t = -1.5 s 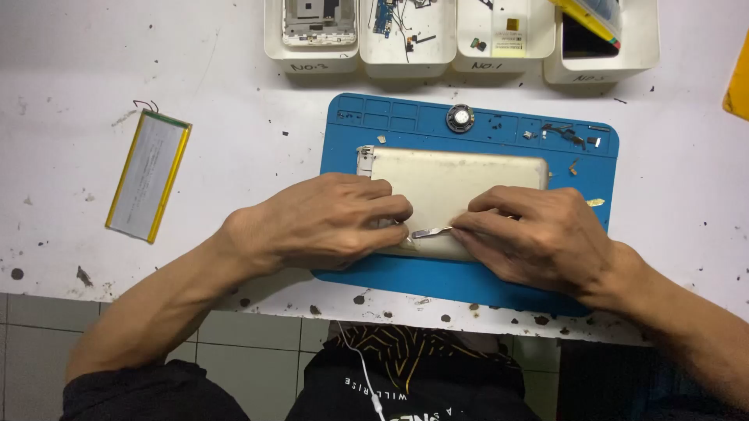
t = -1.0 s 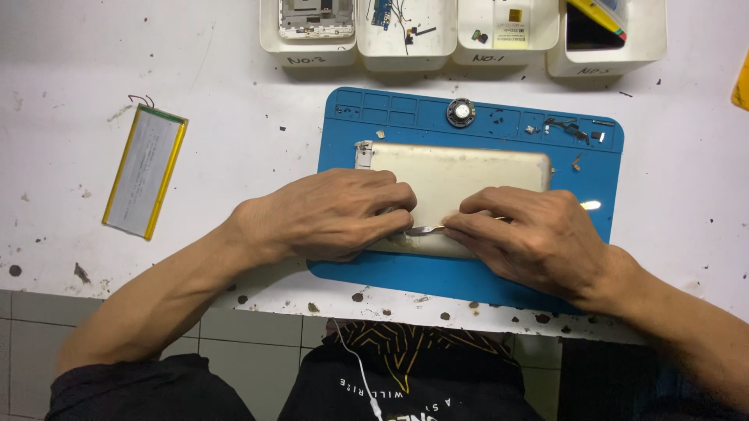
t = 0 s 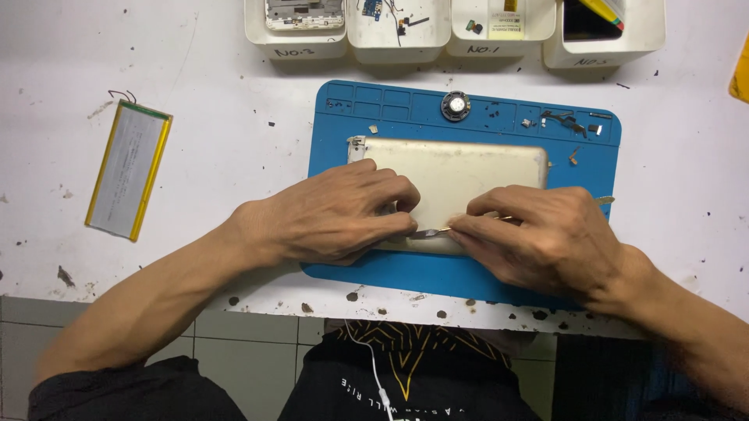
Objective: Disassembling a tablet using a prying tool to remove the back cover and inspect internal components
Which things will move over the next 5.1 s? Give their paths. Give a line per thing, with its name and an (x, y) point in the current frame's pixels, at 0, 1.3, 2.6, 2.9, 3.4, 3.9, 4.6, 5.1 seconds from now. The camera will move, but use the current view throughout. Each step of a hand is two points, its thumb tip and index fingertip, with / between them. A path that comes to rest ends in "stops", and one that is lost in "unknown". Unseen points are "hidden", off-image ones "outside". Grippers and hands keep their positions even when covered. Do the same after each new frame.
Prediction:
metal prying tool: (440, 232) (433, 231) (429, 227) (429, 226) (428, 230) (430, 231) (427, 232) (422, 238)
right hand: (450, 230)/(457, 223) (444, 232)/(448, 224) (442, 227)/(439, 218) (443, 223)/(438, 218) (440, 228)/(443, 221) (442, 231)/(448, 224) (439, 234)/(444, 226) (433, 238)/(436, 231)

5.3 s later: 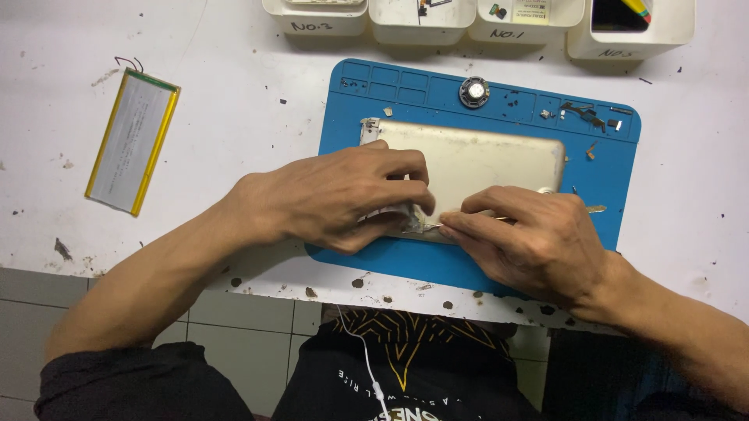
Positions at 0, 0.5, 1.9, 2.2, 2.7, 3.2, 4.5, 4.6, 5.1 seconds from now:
small silvery sticker: (415, 219) (406, 221) (402, 200) stops
left hand: (400, 227)/(424, 210) (406, 247)/(417, 213) (406, 218)/(395, 220) (405, 219)/(398, 222) stops
right hand: (444, 226)/(451, 220) (448, 223)/(455, 220) (462, 220)/(459, 206) (470, 226)/(458, 207) (480, 221)/(451, 209) (469, 224)/(455, 206) (466, 219)/(454, 209) (465, 222)/(454, 210) (462, 225)/(458, 210)

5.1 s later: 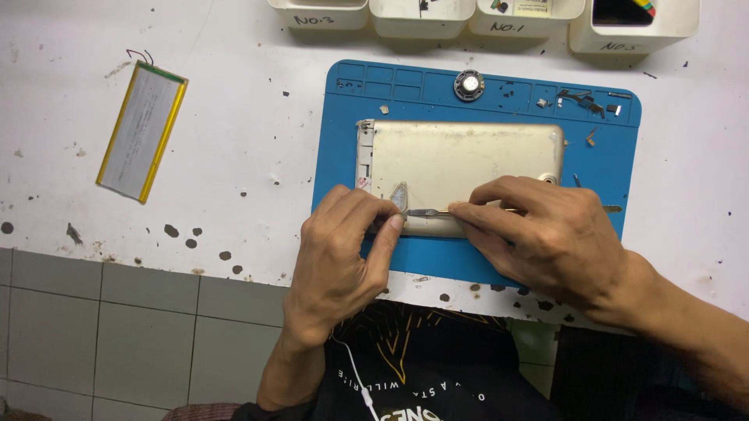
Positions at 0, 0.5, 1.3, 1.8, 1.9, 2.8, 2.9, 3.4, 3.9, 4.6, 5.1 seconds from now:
metal prying tool: (439, 213) (441, 213) (442, 211) (440, 213) (443, 209) (438, 207) (438, 208) (440, 208) (440, 207) (435, 199) (425, 200)
left hand: (398, 217)/(395, 220) (396, 218)/(394, 219) (395, 217)/(395, 220) (394, 216)/(394, 223) (395, 217)/(393, 222) (393, 217)/(390, 224) (394, 218)/(391, 225) (441, 221)/(389, 223) (399, 209)/(390, 222) (400, 214)/(391, 221) (398, 232)/(386, 218)
right hand: (459, 220)/(455, 206) (460, 223)/(454, 206) (461, 217)/(455, 204) (459, 222)/(453, 206) (461, 219)/(456, 201) (457, 214)/(454, 202) (460, 213)/(453, 201) (459, 212)/(451, 203) (458, 213)/(453, 201) (469, 206)/(446, 190) (453, 203)/(432, 193)

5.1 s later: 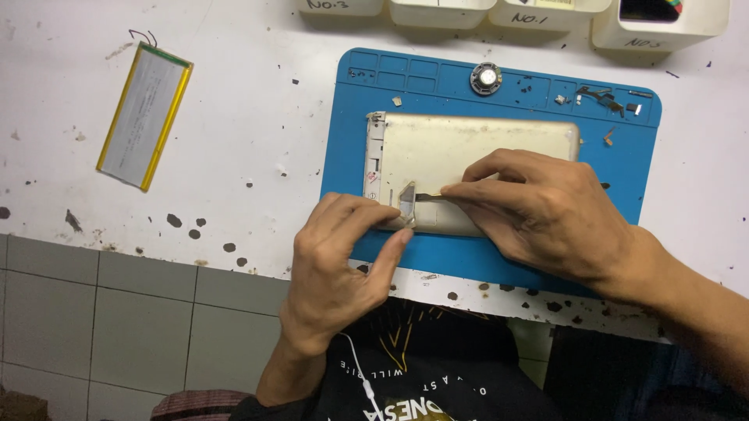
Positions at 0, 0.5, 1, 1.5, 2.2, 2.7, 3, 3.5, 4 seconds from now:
metal prying tool: (434, 196) (434, 200) (440, 194) (447, 200) (451, 210) (455, 211) (455, 208) (444, 210) (445, 218)
small silvery sticker: (407, 202) (408, 208) (417, 216) (416, 217) (412, 209) hidden hidden hidden (407, 220)
left hand: (406, 229)/(395, 214) (405, 207)/(405, 186) (397, 210)/(404, 217) (394, 217)/(406, 213) (390, 211)/(415, 215) (402, 216)/(407, 223) (411, 219)/(403, 223) (401, 225)/(408, 225) (393, 221)/(393, 225)
right hand: (463, 200)/(442, 189) (460, 201)/(444, 193) (470, 199)/(454, 188) (467, 206)/(462, 193) (467, 214)/(464, 204) (471, 212)/(470, 205) (474, 212)/(467, 201) (467, 217)/(457, 207) (463, 222)/(457, 215)

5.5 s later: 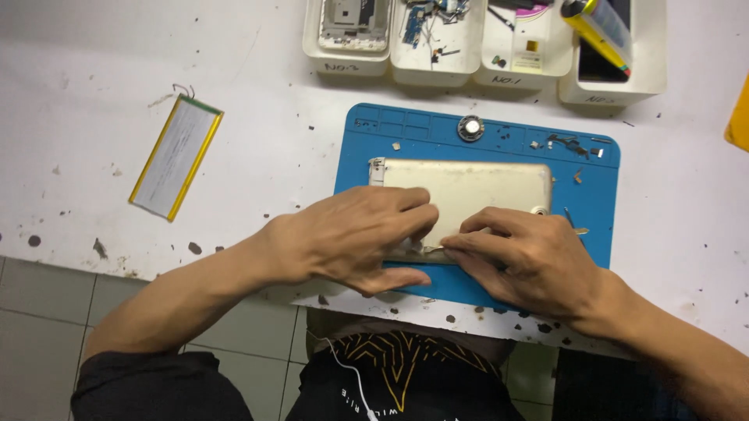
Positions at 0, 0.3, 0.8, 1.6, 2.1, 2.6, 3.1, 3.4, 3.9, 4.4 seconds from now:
small silvery sticker: (414, 247) hidden hidden hidden (412, 228) stops
left hand: (427, 283)/(413, 237) (414, 248)/(397, 244) (411, 244)/(406, 246) (413, 232)/(403, 247) (410, 230)/(402, 243) (405, 239)/(401, 244) stops

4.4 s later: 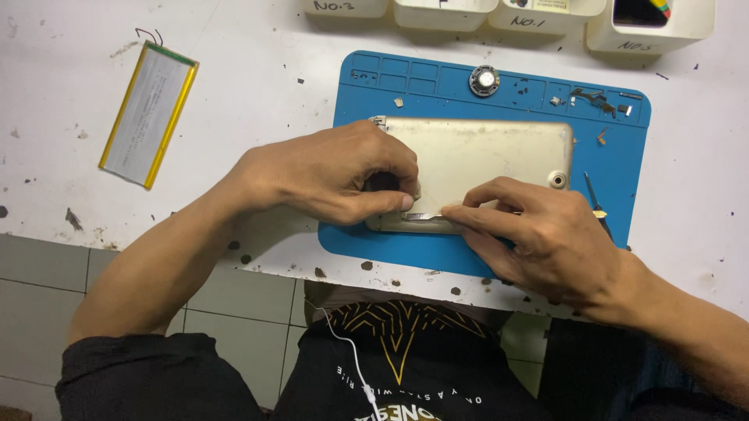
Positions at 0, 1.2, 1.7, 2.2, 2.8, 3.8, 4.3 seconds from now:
metal prying tool: (434, 215) (434, 217) (430, 212) (435, 210) (464, 165) (489, 182) (504, 192)
small silvery sticker: (415, 191) (413, 191) (413, 191) (417, 202) (428, 171) (470, 179) (546, 94)
left hand: (407, 204)/(406, 210) (407, 201)/(399, 211) (406, 201)/(399, 208) (409, 198)/(394, 208) (410, 167)/(404, 169) (467, 180)/(461, 174) (432, 125)/(445, 114)
right hand: (463, 223)/(446, 210) (459, 227)/(444, 213) (458, 218)/(442, 207) (456, 218)/(444, 205) (489, 176)/(481, 163) (478, 188)/(468, 162) (552, 107)/(552, 100)

